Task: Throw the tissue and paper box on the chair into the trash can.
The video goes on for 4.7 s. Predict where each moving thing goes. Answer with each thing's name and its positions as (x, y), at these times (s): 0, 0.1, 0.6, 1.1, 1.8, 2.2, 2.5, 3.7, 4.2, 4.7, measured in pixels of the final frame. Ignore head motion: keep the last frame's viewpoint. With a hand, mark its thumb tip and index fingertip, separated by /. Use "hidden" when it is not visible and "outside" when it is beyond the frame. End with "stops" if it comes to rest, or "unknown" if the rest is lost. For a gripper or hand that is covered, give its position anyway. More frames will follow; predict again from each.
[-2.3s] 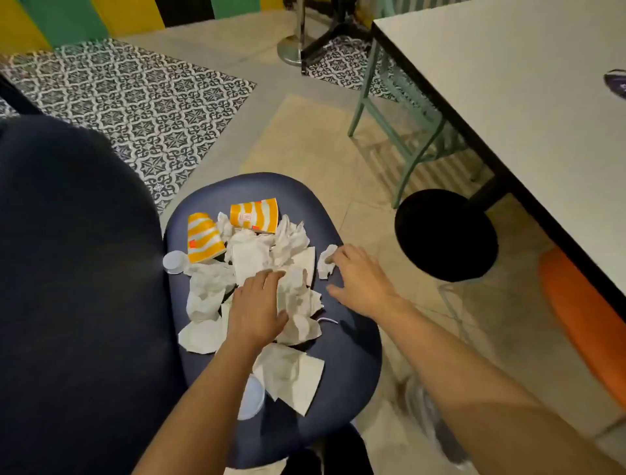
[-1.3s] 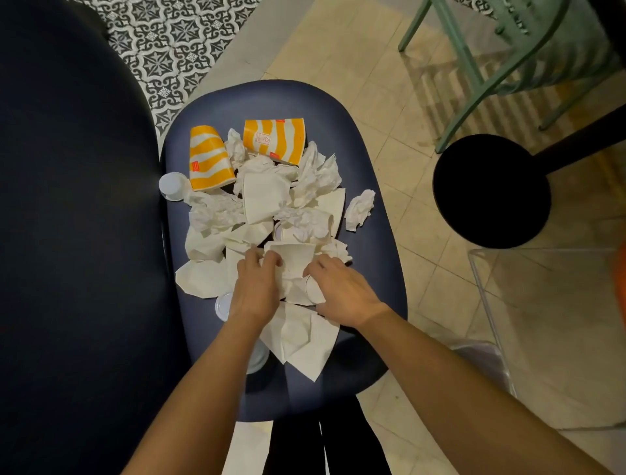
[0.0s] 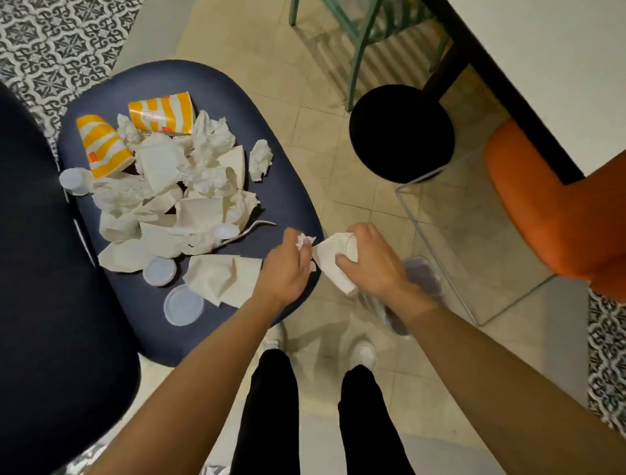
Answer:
small crumpled white tissue: (305, 245) (326, 250) (395, 292) (402, 293) hidden hidden hidden hidden hidden hidden
flattened white paper box: (336, 259) (368, 266) (459, 295) (426, 296) (404, 283) (421, 287) (421, 287) hidden hidden hidden
flattened white paper box: (235, 280) (235, 280) (235, 280) (235, 280) (235, 280) (235, 280) (235, 280) (235, 280) (245, 284) (188, 300)
left hand: (308, 237)/(303, 244) (329, 248)/(325, 250) (390, 292)/(392, 282) (403, 295)/(395, 285) (394, 294)/(385, 280) (400, 289)/(398, 274) (404, 283)/(401, 266) (237, 275)/(217, 257) (238, 279)/(215, 262) (179, 293)/(161, 286)
right hand: (335, 252)/(347, 231) (359, 260)/(369, 239) (433, 283)/(438, 276) (422, 292)/(417, 287) (402, 297)/(397, 295) (406, 295)/(405, 290) (411, 287)/(408, 278) (254, 269)/(252, 249) (248, 276)/(244, 254) (202, 257)/(204, 250)

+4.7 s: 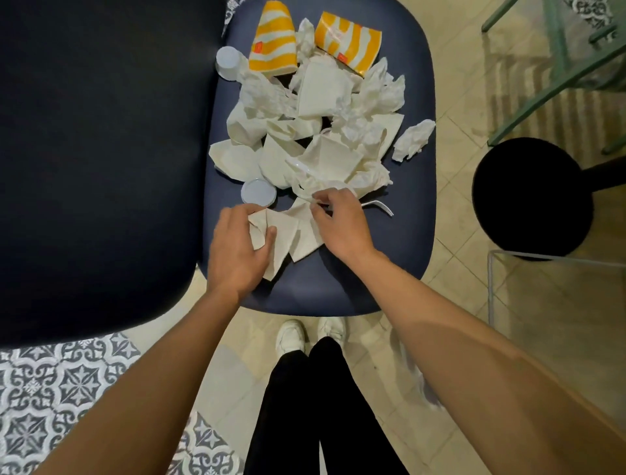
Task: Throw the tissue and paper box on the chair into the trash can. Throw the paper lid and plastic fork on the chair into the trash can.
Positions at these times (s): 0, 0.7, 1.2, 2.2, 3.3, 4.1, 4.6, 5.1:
flattened white paper box: (274, 238) (250, 241) (297, 229) (466, 347) (452, 352) (450, 343) (481, 375) hidden
flattened white paper box: (306, 229) (294, 232) (363, 231) (520, 376) (457, 360) (453, 358) (485, 380) hidden
left hand: (272, 225)/(259, 208) (245, 230)/(231, 208) (294, 217)/(281, 191) (466, 355)/(463, 323) (442, 355)/(449, 333) (446, 365)/(449, 344) (478, 386)/(476, 359) (437, 343)/(433, 314)
right hand: (311, 204)/(313, 198) (293, 230)/(304, 203) (363, 224)/(371, 198) (516, 365)/(522, 342) (446, 363)/(458, 348) (444, 366)/(450, 349) (487, 375)/(487, 357) (457, 334)/(459, 318)

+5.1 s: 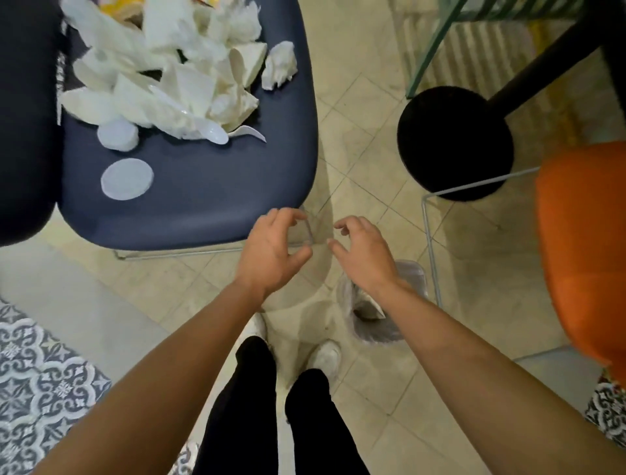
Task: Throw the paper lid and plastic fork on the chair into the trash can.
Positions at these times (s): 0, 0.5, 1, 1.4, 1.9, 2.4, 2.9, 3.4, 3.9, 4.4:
large round white lid: (127, 179) (127, 179) (127, 179) (130, 173) (122, 161) (133, 176) (119, 177) (129, 174) (144, 185) (151, 183)
small round white lid: (118, 134) (118, 134) (118, 134) (118, 134) (122, 131) (131, 145) (113, 148) (126, 145) (144, 154) (157, 151)
white plastic fork with spoon and tissue: (240, 132) (240, 132) (240, 132) (240, 132) (240, 132) (243, 136) (235, 139) (247, 135) (254, 155) (272, 152)
left hand: (306, 247)/(301, 220) (174, 187)/(166, 166) (153, 178)/(129, 155) (154, 176)/(122, 169) (123, 122)/(98, 118) (135, 141)/(111, 130) (120, 141)/(91, 130) (132, 138)/(107, 125) (150, 147)/(128, 135) (169, 137)/(140, 135)
right hand: (330, 237)/(336, 225) (214, 184)/(225, 171) (170, 162)/(179, 148) (165, 141)/(170, 129) (170, 108)/(168, 88) (186, 120)/(174, 105) (148, 137)/(164, 128) (195, 137)/(189, 125) (205, 153)/(196, 140) (209, 138)/(208, 135)

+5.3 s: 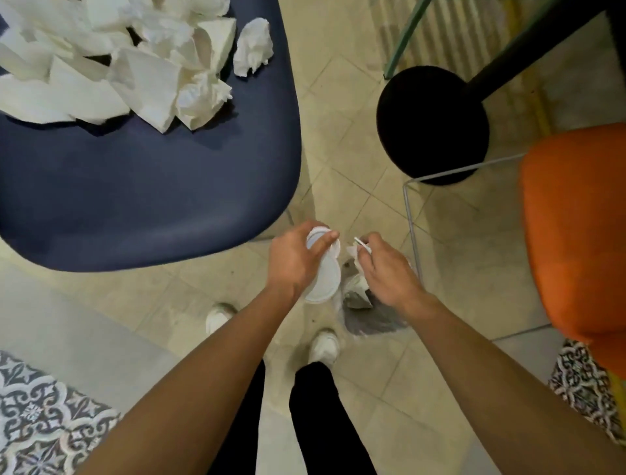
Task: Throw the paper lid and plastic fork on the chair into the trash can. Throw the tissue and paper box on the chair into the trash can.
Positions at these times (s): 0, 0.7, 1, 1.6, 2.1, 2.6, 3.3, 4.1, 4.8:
large round white lid: (323, 280) (376, 313) (372, 314) (375, 311) (378, 307) hidden hidden hidden hidden
small round white lid: (323, 242) (374, 282) hidden hidden hidden hidden hidden hidden hidden
white plastic fork with spoon and tissue: (361, 246) (381, 273) (374, 277) (373, 280) hidden hidden hidden hidden hidden
flattened white paper box: (147, 86) (147, 86) (147, 86) (147, 86) (147, 86) (147, 86) (147, 86) (174, 95) (162, 95)
bunch of crumpled white tissues: (202, 100) (202, 100) (202, 100) (202, 100) (202, 100) (202, 100) (202, 100) (200, 101) (234, 72)
left hand: (336, 230)/(329, 234) (371, 280)/(368, 272) (369, 284)/(363, 265) (364, 287)/(360, 266) (387, 275)/(380, 254) (333, 240)/(311, 213) (193, 164)/(166, 138) (160, 104)/(150, 55) (161, 81)/(155, 76)
right hand: (357, 244)/(358, 241) (380, 273)/(376, 272) (370, 278)/(368, 272) (373, 287)/(372, 276) (383, 279)/(379, 262) (339, 241)/(339, 218) (218, 141)/(221, 118) (189, 104)/(196, 76) (229, 73)/(221, 59)

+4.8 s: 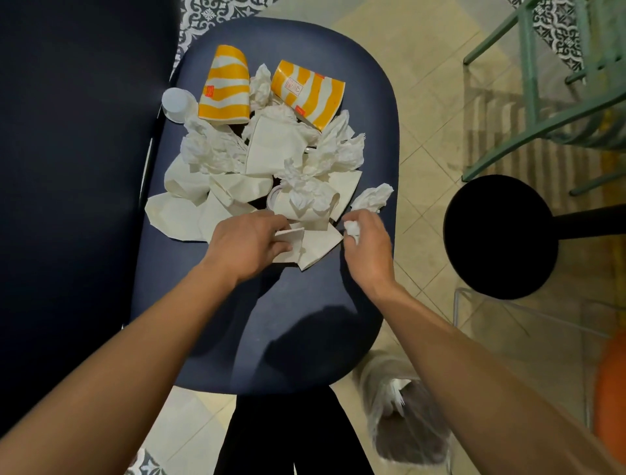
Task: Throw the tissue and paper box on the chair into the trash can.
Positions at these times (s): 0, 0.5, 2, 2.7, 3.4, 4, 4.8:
flattened white paper box: (288, 244) (297, 244) (254, 253) (290, 257) (324, 348) (401, 423) (395, 403)
bunch of crumpled white tissues: (352, 229) (360, 211) (306, 190) (335, 212) (377, 335) (427, 406) (409, 398)
left hand: (292, 238)/(287, 228) (304, 239)/(296, 227) (249, 237)/(244, 235) (287, 241)/(277, 237) (324, 332)/(317, 326) (400, 411)/(392, 406) (405, 417)/(398, 393)
right hand: (349, 232)/(344, 217) (357, 211)/(372, 201) (303, 190)/(317, 181) (333, 220)/(342, 203) (375, 333)/(384, 350) (435, 410)/(432, 404) (411, 406)/(411, 400)

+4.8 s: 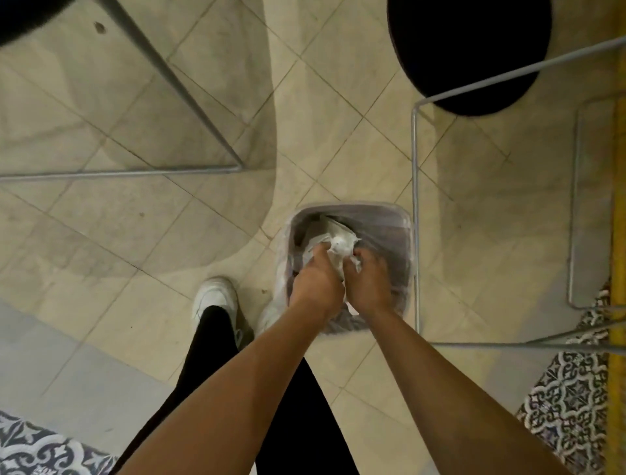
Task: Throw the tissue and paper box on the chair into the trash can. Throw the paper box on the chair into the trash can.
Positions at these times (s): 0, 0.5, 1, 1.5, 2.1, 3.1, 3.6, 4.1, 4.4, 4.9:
bunch of crumpled white tissues: (343, 246) (334, 235) (333, 255) stops
left hand: (334, 269)/(323, 240) (332, 246)/(318, 228) (335, 262)/(341, 228) (331, 248)/(326, 192) outside unknown
right hand: (348, 256)/(349, 250) (334, 238)/(338, 236) (345, 243)/(339, 246) (358, 213)/(354, 213) outside unknown

